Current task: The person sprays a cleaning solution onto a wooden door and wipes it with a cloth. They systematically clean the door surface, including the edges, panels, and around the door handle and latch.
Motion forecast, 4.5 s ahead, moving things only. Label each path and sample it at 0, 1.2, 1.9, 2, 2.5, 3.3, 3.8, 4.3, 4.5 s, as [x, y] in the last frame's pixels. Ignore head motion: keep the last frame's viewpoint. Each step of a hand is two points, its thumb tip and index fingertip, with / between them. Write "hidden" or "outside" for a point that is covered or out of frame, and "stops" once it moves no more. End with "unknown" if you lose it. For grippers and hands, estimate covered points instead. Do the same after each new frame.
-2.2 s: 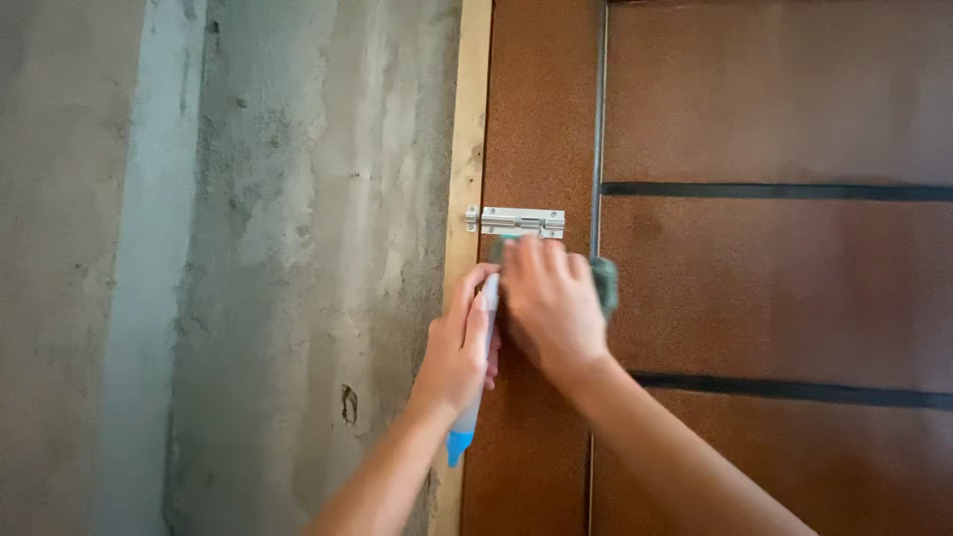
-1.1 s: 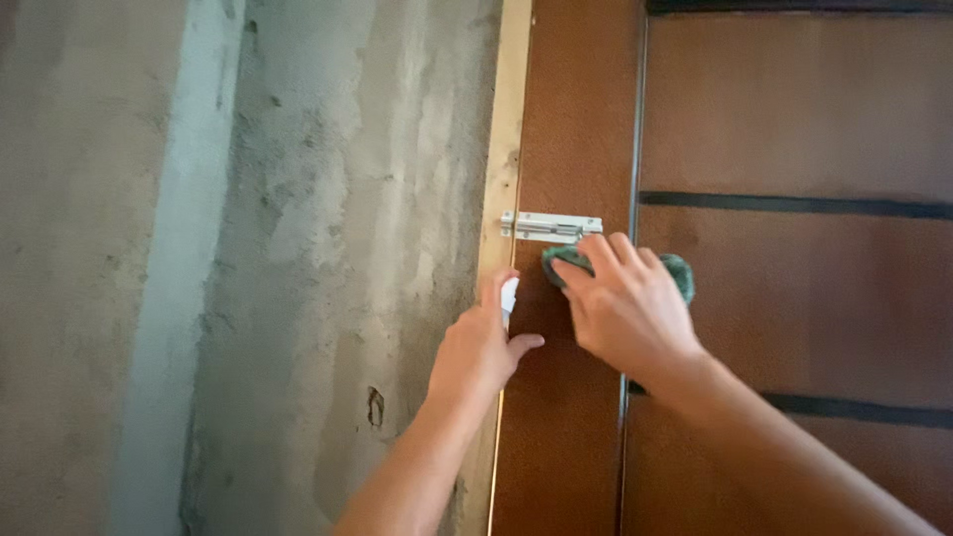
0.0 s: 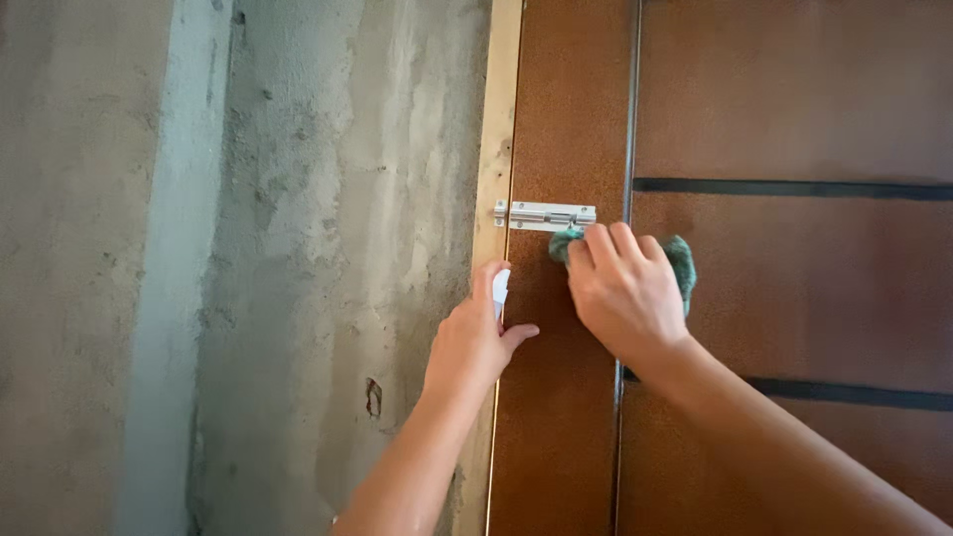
white and blue spray bottle: [484, 345] [450, 346] [461, 260] [463, 236] [509, 124] [518, 93] [509, 100] [492, 98] [499, 94]
green cleaning cloth: [625, 265] [579, 318] [644, 238] [651, 182] [656, 91] [620, 135] outside [597, 54] outside
left hand: [532, 333]/[501, 267] [480, 299]/[473, 244] [486, 182]/[479, 148] [490, 155]/[483, 123] [535, 65]/[527, 49] [539, 12]/outside outside [507, 7]/outside [515, 1]/outside
right hand: [575, 266]/[586, 260] [531, 347]/[507, 317] [603, 255]/[599, 229] [607, 187]/[609, 165] [619, 98]/[618, 67] [578, 175]/[573, 154] outside [562, 83]/[544, 68] outside

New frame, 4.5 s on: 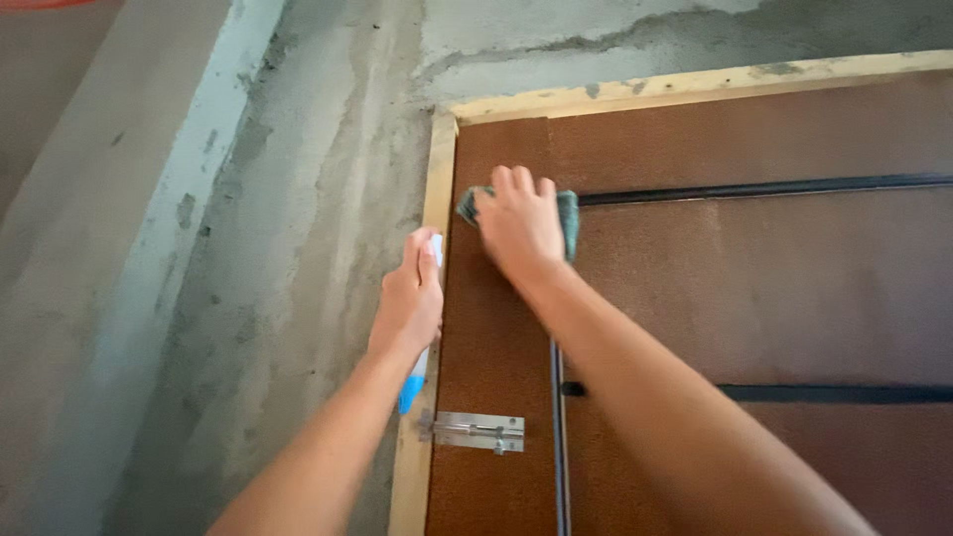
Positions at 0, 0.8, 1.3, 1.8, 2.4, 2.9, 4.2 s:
white and blue spray bottle: [421, 325] [517, 286] [521, 286] [542, 267] [533, 301] [532, 313] [487, 385]
green cleaning cloth: [524, 214] [755, 203] [623, 222] [729, 212] [740, 222] [678, 240] [758, 365]
left hand: [429, 247]/[437, 235] [523, 205]/[529, 204] [527, 203]/[530, 193] [571, 219]/[560, 207] [562, 269]/[567, 253] [562, 282]/[557, 263] [513, 328]/[507, 315]
right hand: [482, 217]/[484, 202] [715, 195]/[714, 195] [581, 203]/[586, 206] [682, 205]/[679, 189] [690, 210]/[689, 196] [618, 235]/[626, 224] [697, 363]/[698, 356]

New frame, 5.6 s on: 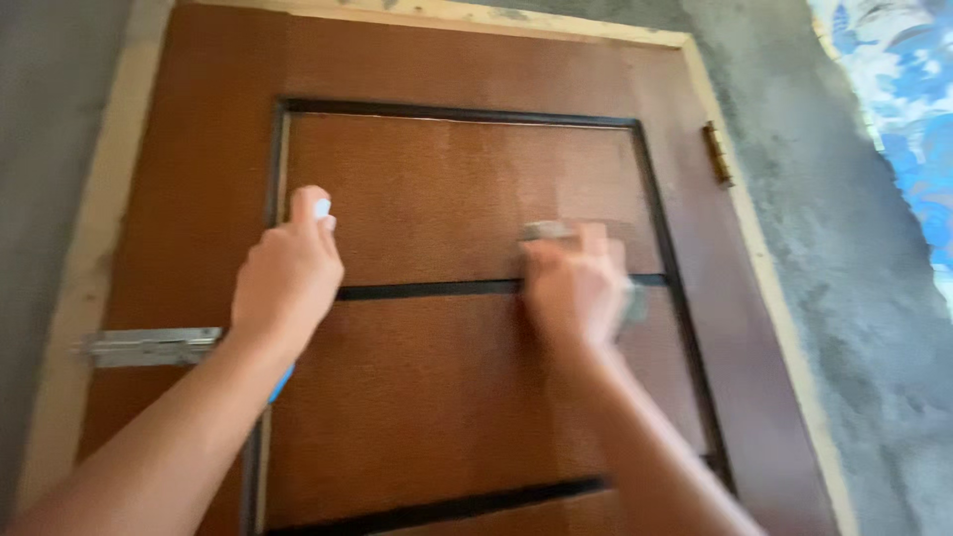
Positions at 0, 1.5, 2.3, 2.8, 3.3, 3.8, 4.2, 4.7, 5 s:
white and blue spray bottle: [301, 301] [479, 199] [476, 171] [438, 170] [372, 188] [365, 184] [371, 173] [382, 172] [389, 176]
green cleaning cloth: [585, 268] [650, 238] [628, 145] [534, 137] [599, 129] [512, 100] [615, 120] [563, 157] [601, 170]
left hand: [329, 220]/[316, 208] [509, 140]/[499, 118] [506, 116]/[489, 94] [465, 116]/[446, 88] [394, 120]/[378, 108] [385, 106]/[372, 97] [389, 98]/[376, 89] [399, 95]/[385, 84] [405, 97]/[390, 87]
right hand: [536, 245]/[536, 253] [609, 235]/[600, 224] [582, 130]/[591, 133] [488, 116]/[495, 97] [569, 97]/[569, 96] [478, 103]/[468, 86] [572, 101]/[587, 88] [521, 136]/[517, 133] [559, 142]/[570, 131]

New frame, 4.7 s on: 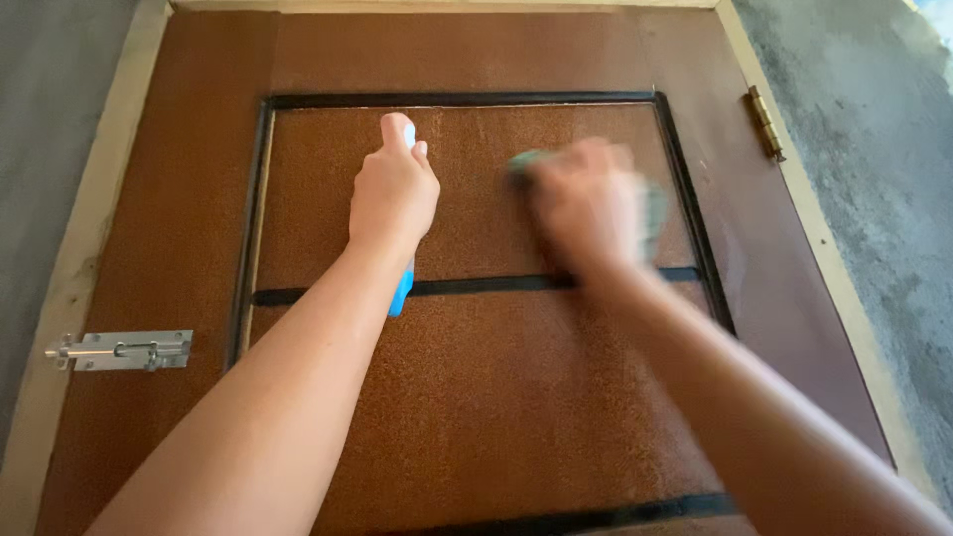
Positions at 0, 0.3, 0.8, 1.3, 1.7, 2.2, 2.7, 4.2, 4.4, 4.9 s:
white and blue spray bottle: [402, 220] [408, 224] [395, 240] [239, 231] [207, 244] [236, 232] [239, 225] [583, 305] [596, 283] [565, 257]
green cleaning cloth: [593, 198] [637, 209] [675, 208] [420, 195] [629, 154] [436, 148] [355, 230] [766, 267] [744, 191] [700, 236]
left hand: [418, 144]/[404, 133] [424, 145]/[409, 136] [422, 169]/[409, 159] [267, 146]/[249, 131] [229, 152]/[229, 146] [248, 145]/[248, 136] [256, 137]/[248, 129] [607, 226]/[591, 216] [619, 207]/[601, 200] [583, 185]/[564, 184]
right hand: [546, 178]/[542, 174] [589, 182]/[600, 170] [624, 180]/[629, 159] [376, 180]/[365, 161] [590, 128]/[610, 114] [396, 119]/[401, 113] [292, 234]/[282, 222] [706, 247]/[708, 228] [695, 175]/[697, 151] [661, 218]/[670, 211]

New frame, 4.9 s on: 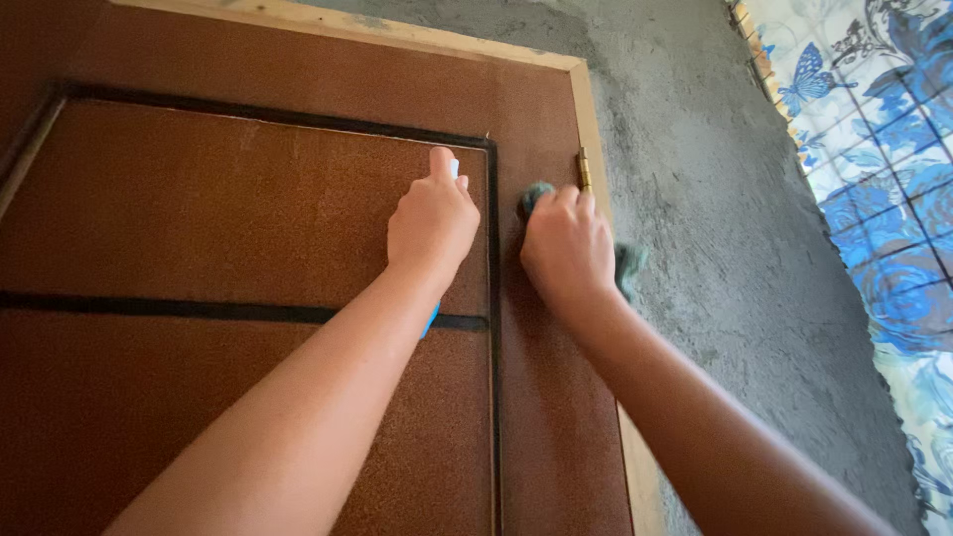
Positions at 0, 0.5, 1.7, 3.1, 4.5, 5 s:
white and blue spray bottle: [439, 249] [449, 229] [441, 362] outside outside outside
green cleaning cloth: [584, 243] [597, 193] [645, 339] outside outside outside
left hand: [460, 177]/[447, 172] [466, 173]/[454, 168] [466, 276]/[456, 261] [495, 507]/[507, 458] outside outside
right hand: [549, 220]/[559, 214] [556, 182]/[540, 150] [583, 313]/[580, 277] outside outside outside

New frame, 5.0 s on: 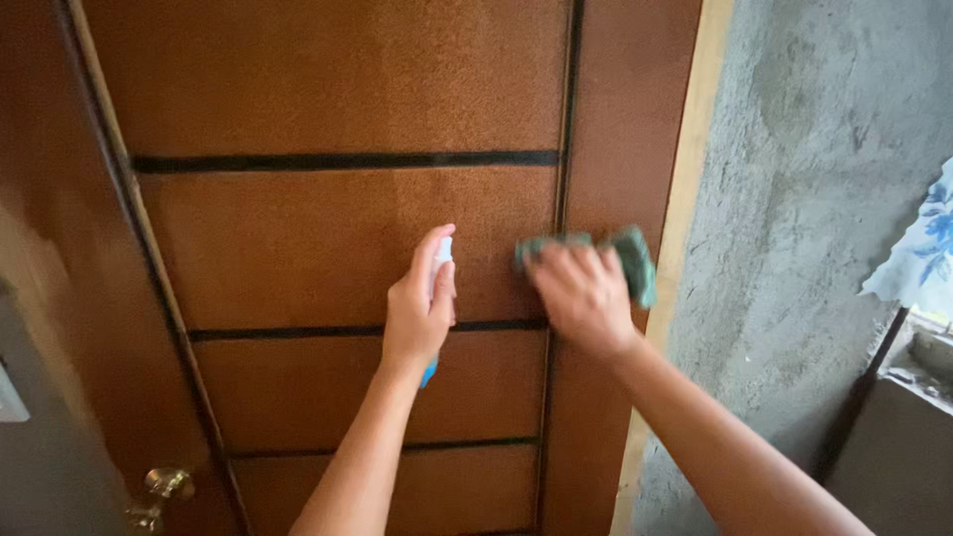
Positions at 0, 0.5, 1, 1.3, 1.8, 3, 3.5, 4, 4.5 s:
white and blue spray bottle: [435, 313] [386, 329] [320, 358] [280, 379] [267, 385] [138, 348] [100, 303] [89, 308] [88, 306]
green cleaning cloth: [593, 264] [565, 203] [488, 217] [417, 312] [397, 206] [303, 220] [281, 274] [258, 275] [204, 244]
left hand: [450, 268]/[450, 231] [401, 286]/[398, 250] [331, 311]/[327, 277] [292, 331]/[288, 297] [289, 335]/[291, 302] [145, 298]/[138, 266] [111, 258]/[97, 222] [86, 262]/[86, 225] [85, 256]/[94, 221]
right hand: [544, 274]/[531, 259] [510, 202]/[506, 183] [435, 217]/[423, 206] [376, 336]/[342, 316] [337, 200]/[332, 173] [253, 221]/[233, 204] [247, 296]/[214, 276] [226, 306]/[187, 283] [154, 256]/[135, 229]

